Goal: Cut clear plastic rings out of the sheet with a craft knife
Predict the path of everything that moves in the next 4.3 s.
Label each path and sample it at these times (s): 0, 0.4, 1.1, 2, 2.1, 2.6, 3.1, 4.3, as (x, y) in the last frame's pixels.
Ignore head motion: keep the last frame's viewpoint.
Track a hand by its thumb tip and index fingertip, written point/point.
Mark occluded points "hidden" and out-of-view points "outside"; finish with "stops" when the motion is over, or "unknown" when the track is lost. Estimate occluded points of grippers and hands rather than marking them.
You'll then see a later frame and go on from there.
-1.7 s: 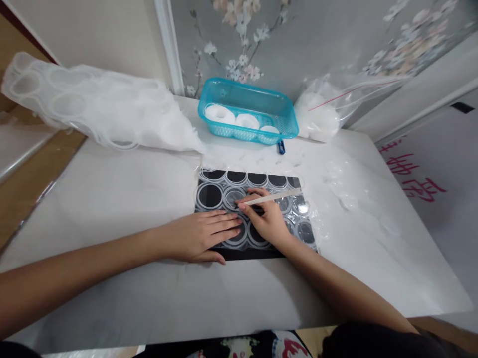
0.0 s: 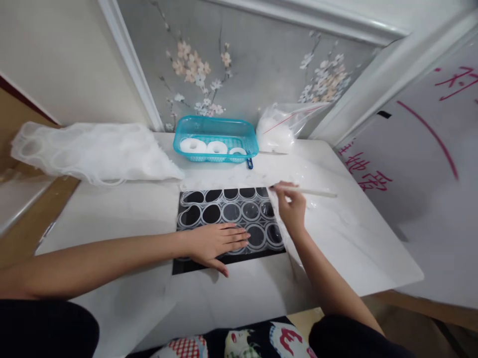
white craft knife: (302, 191) (259, 212) (312, 186) (276, 214) (271, 218) (293, 210) (292, 210) (305, 244)
left hand: (229, 278)/(250, 246) (229, 279)/(249, 246) (228, 280)/(249, 244) (228, 279)/(248, 241) (227, 281)/(249, 241) (250, 268)/(261, 240) (263, 264)/(274, 238) (261, 280)/(272, 254)
right hand: (277, 186)/(270, 190) (237, 215)/(233, 218) (277, 189)/(267, 187) (256, 217)/(250, 220) (254, 219)/(247, 220) (275, 209)/(269, 211) (272, 213)/(266, 214) (280, 240)/(274, 239)

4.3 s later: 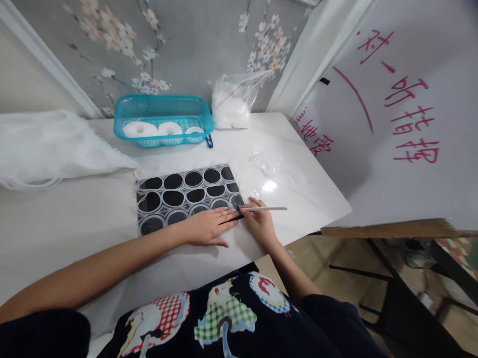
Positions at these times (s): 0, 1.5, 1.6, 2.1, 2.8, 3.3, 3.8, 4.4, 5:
white craft knife: (262, 209) (233, 233) (248, 196) (223, 227) (223, 229) (300, 179) (274, 174) (252, 170) (230, 166)
clear plastic sheet of rings: (189, 194) (192, 197) (192, 196) (191, 199) (192, 200) (192, 200) (189, 201) (192, 204) (188, 190)
left hand: (228, 247)/(237, 224) (206, 269)/(219, 238) (206, 270)/(219, 240) (186, 272)/(195, 250) (189, 268)/(196, 247) (189, 276)/(198, 248) (166, 215)/(168, 203) (150, 191)/(151, 193) (145, 194)/(147, 184)
right hand: (242, 211)/(237, 211) (228, 219)/(220, 218) (244, 201)/(237, 201) (201, 232)/(198, 232) (202, 232)/(199, 230) (267, 173)/(258, 172) (250, 175)/(250, 177) unknown

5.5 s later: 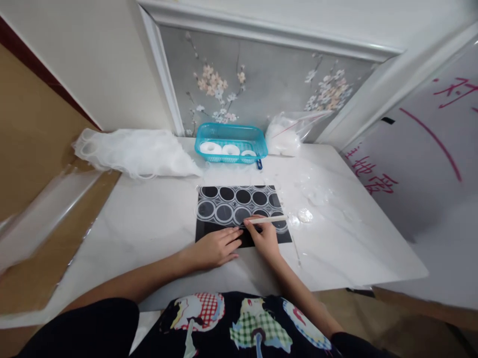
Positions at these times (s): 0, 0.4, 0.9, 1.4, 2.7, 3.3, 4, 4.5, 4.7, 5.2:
white craft knife: (264, 220) (267, 222) (256, 228) (246, 209) (274, 176) (242, 192) (228, 205) (228, 203) (228, 202) (227, 218)
left hand: (239, 256)/(242, 241) (240, 256)/(241, 234) (244, 267)/(243, 234) (237, 263)/(238, 235) (236, 261)/(236, 235) (208, 218)/(209, 212) (210, 232)/(215, 231) (217, 237)/(219, 228) (217, 236)/(220, 228) (212, 232)/(216, 232)
right hand: (246, 220)/(244, 222) (247, 220)/(244, 221) (261, 211)/(253, 211) (227, 218)/(223, 221) (252, 178)/(244, 178) (222, 195)/(220, 199) (212, 214)/(209, 216) (211, 215)/(209, 217) (212, 215)/(209, 217) (212, 221)/(208, 224)

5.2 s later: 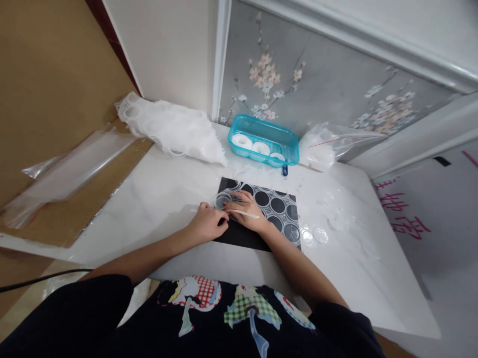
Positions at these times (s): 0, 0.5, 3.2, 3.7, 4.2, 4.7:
white craft knife: (242, 213) (366, 189) (298, 192) (308, 185) (287, 193) (246, 188)
clear plastic sheet of rings: (258, 197) (257, 196) (249, 183) (253, 193) stops
left hand: (225, 222)/(228, 222) (221, 205)/(226, 208) unknown
right hand: (227, 211)/(222, 212) (347, 173)/(338, 175) (283, 184)/(273, 185) (288, 177)/(281, 179) (266, 186)/(262, 187) (229, 191)/(227, 193)

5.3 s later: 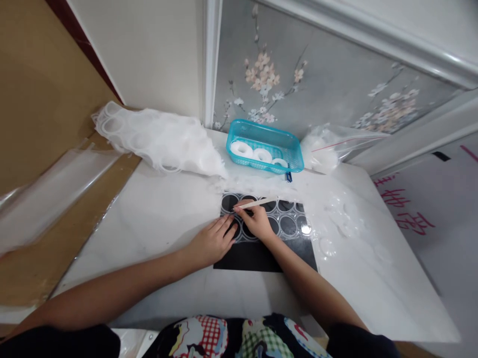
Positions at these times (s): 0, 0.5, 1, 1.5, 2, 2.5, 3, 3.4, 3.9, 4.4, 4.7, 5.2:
white craft knife: (255, 203) (265, 196) (278, 212) (269, 210) (270, 209) (270, 212) (380, 207) (302, 214) (305, 211) (294, 223) (291, 222) (291, 222)
clear plastic sheet of rings: (261, 205) (261, 205) (264, 205) (264, 207) (263, 207) (262, 207) (261, 206) (262, 208) (264, 214) stops
left hand: (234, 239)/(237, 225) (233, 238)/(236, 224) (242, 248)/(246, 225) (242, 234)/(244, 227) (237, 226)/(243, 224) (239, 228)/(245, 221) (236, 228)/(244, 222) (241, 227)/(242, 223) (245, 243)/(237, 246) (258, 251)/(261, 233) stops
right hand: (236, 207)/(233, 209) (257, 188)/(250, 185) (259, 210)/(253, 210) (251, 212)/(246, 214) (251, 211)/(246, 213) (251, 211)/(244, 212) (321, 182)/(312, 176) (285, 208)/(277, 209) (286, 218)/(282, 222) (278, 222)/(270, 222) (271, 223)/(265, 224) (271, 224)/(266, 224)

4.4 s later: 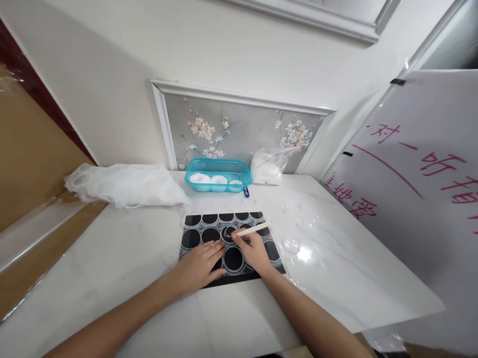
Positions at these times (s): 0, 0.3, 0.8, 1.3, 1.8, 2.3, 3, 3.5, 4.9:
white craft knife: (250, 230) (248, 230) (248, 230) (249, 232) (316, 216) (257, 226) (301, 221) (305, 212) (258, 225)
left hand: (224, 270)/(227, 251) (225, 270)/(227, 253) (226, 270)/(227, 252) (227, 271)/(228, 253) (225, 271)/(229, 255) (225, 269)/(230, 255) (227, 267)/(230, 253) (228, 266)/(231, 253) (246, 267)/(247, 250)
right hand: (234, 231)/(231, 236) (230, 236)/(227, 239) (231, 236)/(228, 240) (231, 237)/(228, 241) (285, 209)/(278, 208) (248, 228)/(248, 231) (285, 211)/(283, 216) (282, 212)/(281, 214) (248, 229)/(246, 230)

